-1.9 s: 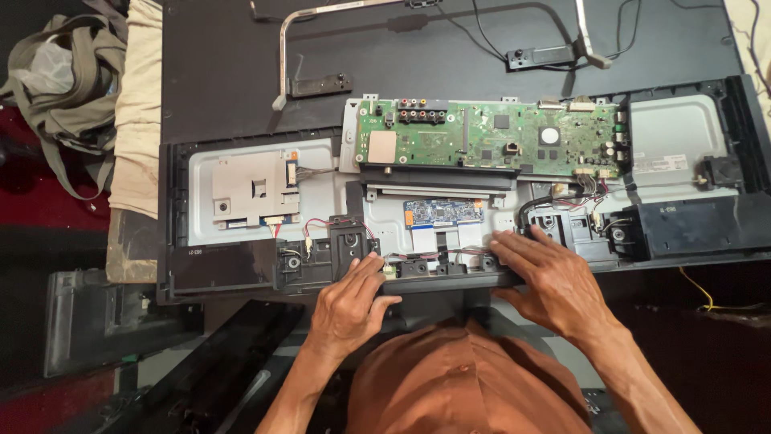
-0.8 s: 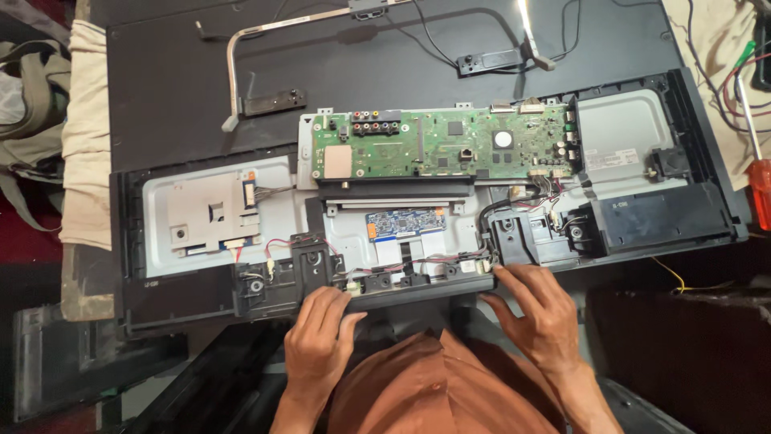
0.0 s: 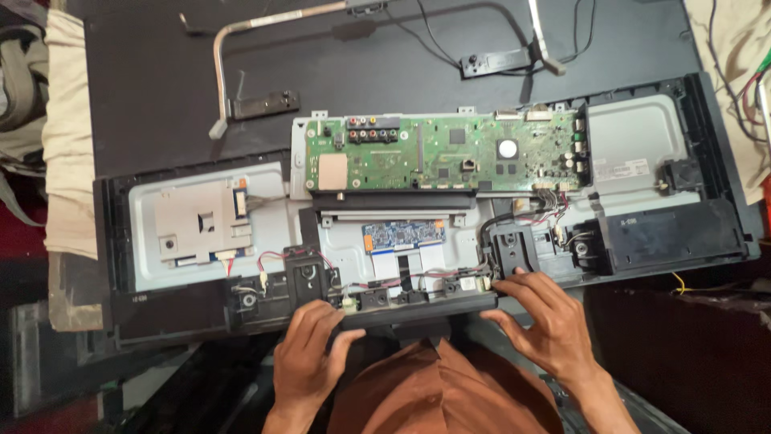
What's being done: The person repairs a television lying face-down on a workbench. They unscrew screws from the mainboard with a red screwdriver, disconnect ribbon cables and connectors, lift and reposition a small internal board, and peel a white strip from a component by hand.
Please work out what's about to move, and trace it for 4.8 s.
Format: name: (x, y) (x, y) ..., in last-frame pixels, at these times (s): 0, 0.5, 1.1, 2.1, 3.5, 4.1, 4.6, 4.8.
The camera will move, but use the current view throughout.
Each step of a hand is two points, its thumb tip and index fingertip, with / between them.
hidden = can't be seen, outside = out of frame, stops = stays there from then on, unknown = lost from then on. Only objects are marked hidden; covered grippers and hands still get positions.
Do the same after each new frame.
red-handled screwdriver: (767, 151) outside outside (648, 223) (241, 354) (234, 383) (222, 396) (214, 410)
black plastic bezel module with silver trim: (417, 306) (390, 308) stops
left hand: (354, 329)/(338, 315) (433, 278)/(422, 275) (471, 274)/(462, 268) (314, 306)/(302, 269) (360, 282)/(368, 269) (366, 287)/(375, 274) (369, 282)/(370, 268) (372, 281)/(373, 268)
right hand: (485, 311)/(498, 285) outside outside (654, 218)/(659, 198) (338, 302)/(347, 256) (334, 320)/(310, 278) (334, 336)/(307, 285) (313, 310)/(310, 280)

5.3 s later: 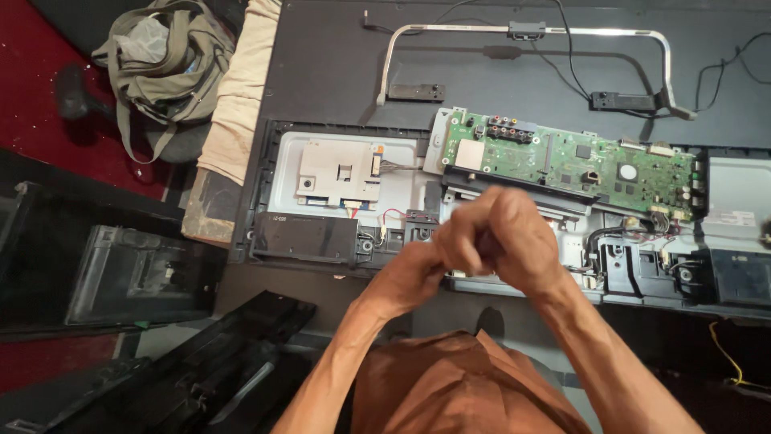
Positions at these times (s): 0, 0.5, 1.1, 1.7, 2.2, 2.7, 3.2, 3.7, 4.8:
red-handled screwdriver: (471, 243) (466, 240) (453, 245) (461, 251) (449, 268) (436, 263) (463, 243) (475, 232) (703, 282)
left hand: (450, 269)/(469, 261) (456, 267)/(460, 258) (446, 262)/(459, 259) (454, 266)/(466, 253) (431, 276)/(446, 263) (432, 281)/(440, 274) (445, 263)/(455, 251) (437, 273)/(446, 250) (535, 278)/(542, 264)
right hand: (516, 200)/(468, 267) (541, 181)/(469, 214) (441, 255)/(447, 216) (462, 267)/(439, 205) (446, 263)/(419, 220) (432, 292)/(422, 237) (464, 257)/(452, 201) (481, 240)/(489, 168) (755, 286)/outside

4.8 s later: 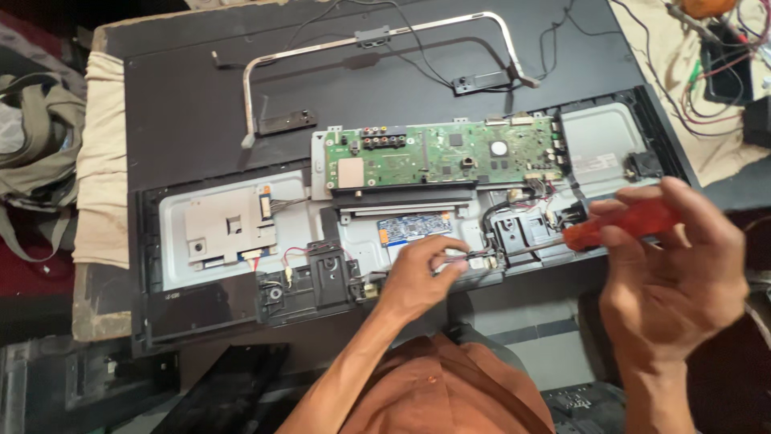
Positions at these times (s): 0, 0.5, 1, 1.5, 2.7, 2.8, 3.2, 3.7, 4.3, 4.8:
red-handled screwdriver: (576, 237) (562, 239) (562, 239) (564, 239) (547, 224) (543, 234) (565, 239) (552, 213) (546, 228) (547, 232)
left hand: (461, 263)/(465, 248) (482, 274)/(512, 246) (477, 273)/(512, 247) (480, 274)/(511, 249) (512, 254)/(519, 242) (509, 256)/(514, 252) (512, 258)/(513, 257) (509, 256)/(512, 255) (511, 252)/(512, 249) (513, 254)/(516, 249)
right hand: (615, 229)/(664, 197) (583, 223)/(631, 193) (575, 222)/(634, 201) (544, 231)/(617, 209) (658, 174)/(569, 205) (649, 185)/(567, 236) (613, 197)/(547, 230) (548, 212)/(561, 177) (560, 226)/(576, 172) (541, 226)/(565, 175)

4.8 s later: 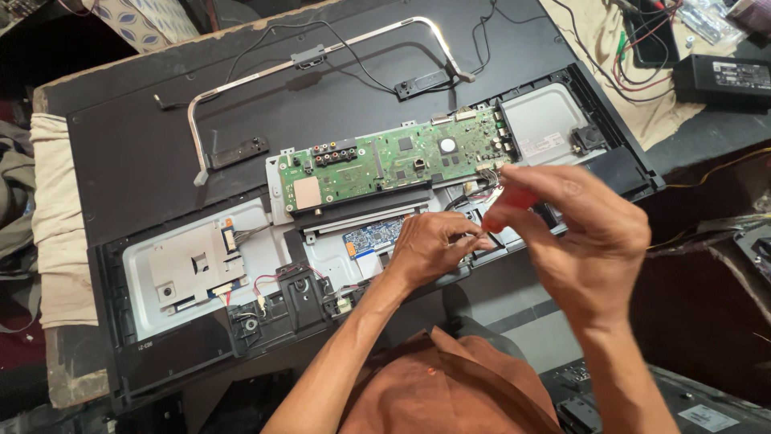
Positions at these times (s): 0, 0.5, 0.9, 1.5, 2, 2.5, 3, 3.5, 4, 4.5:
red-handled screwdriver: (498, 218) (502, 215) (507, 224) (502, 218) (517, 215) (531, 212) (541, 208) (548, 208) (752, 153) (743, 150)
left hand: (484, 244)/(486, 237) (489, 247)/(490, 239) (447, 258)/(470, 244) (453, 256)/(465, 245) (461, 257)/(464, 250) (444, 257)/(442, 246) (440, 256)/(446, 243) (432, 256)/(435, 247) (433, 249)/(428, 241) (491, 164)/(501, 170)
right hand: (492, 214)/(503, 162) (510, 221)/(524, 171) (514, 225)/(525, 179) (509, 223)/(524, 165) (513, 218)/(539, 165) (486, 234)/(513, 178) (485, 232)/(516, 178) (503, 236)/(519, 176) (739, 213)/outside outside

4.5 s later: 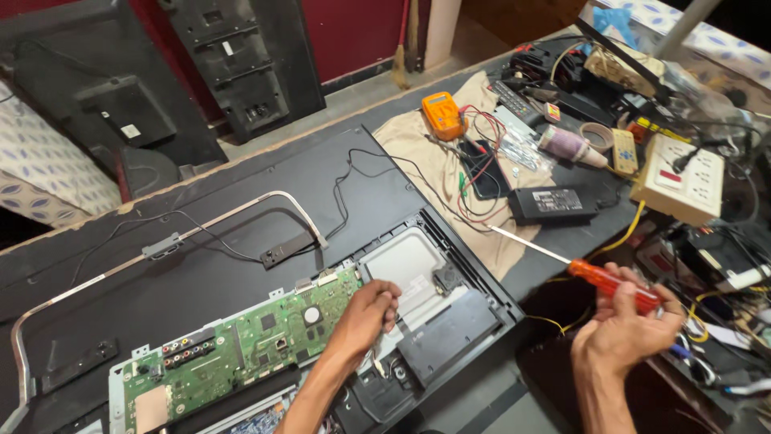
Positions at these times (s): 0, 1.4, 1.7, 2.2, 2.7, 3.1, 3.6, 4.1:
red-handled screwdriver: (581, 269) (500, 245) hidden hidden hidden hidden hidden hidden
black plastic bezel module with silver trim: outside outside outside outside outside (305, 420) (297, 416) (304, 401)
left hand: (388, 294)/(399, 297) outside outside outside outside (239, 433)/(235, 427) outside/(228, 426) outside/(234, 424)
right hand: (627, 275)/(657, 281) (460, 356)/(462, 320) outside/(339, 416) outside/(357, 410) outside/(350, 391) (363, 421)/(335, 375) (355, 403)/(333, 365) outside

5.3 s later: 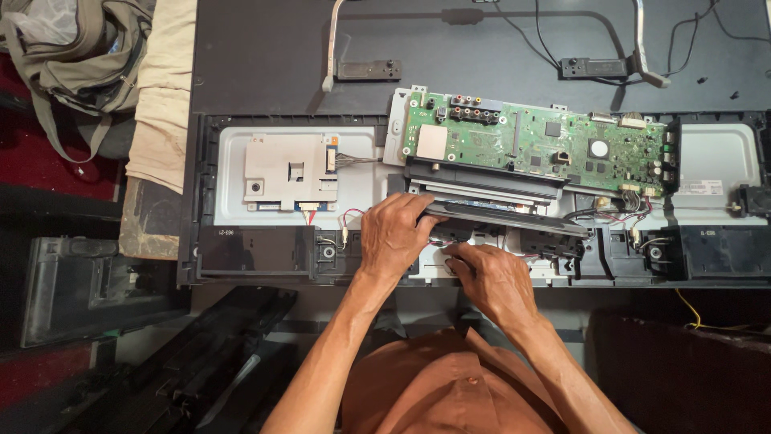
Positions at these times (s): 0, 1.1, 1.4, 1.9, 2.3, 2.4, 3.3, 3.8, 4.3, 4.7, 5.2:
left hand: (437, 216)/(430, 199) (442, 264)/(446, 255) (437, 265)/(438, 260) (424, 270)/(418, 250) (425, 268)/(420, 248) (425, 268)/(421, 248) (427, 260)/(423, 238) (427, 260)/(423, 237) (428, 261)/(424, 238) (427, 260)/(423, 238) (424, 253)/(429, 249)
right hand: (451, 262)/(452, 255) (484, 269)/(487, 255) (480, 269)/(484, 259) (444, 268)/(443, 257) (444, 267)/(444, 260) (444, 266)/(444, 259) (447, 253)/(447, 249) (448, 252)/(448, 247) (450, 253)/(448, 247) (449, 255)/(446, 247) (463, 258)/(460, 250)

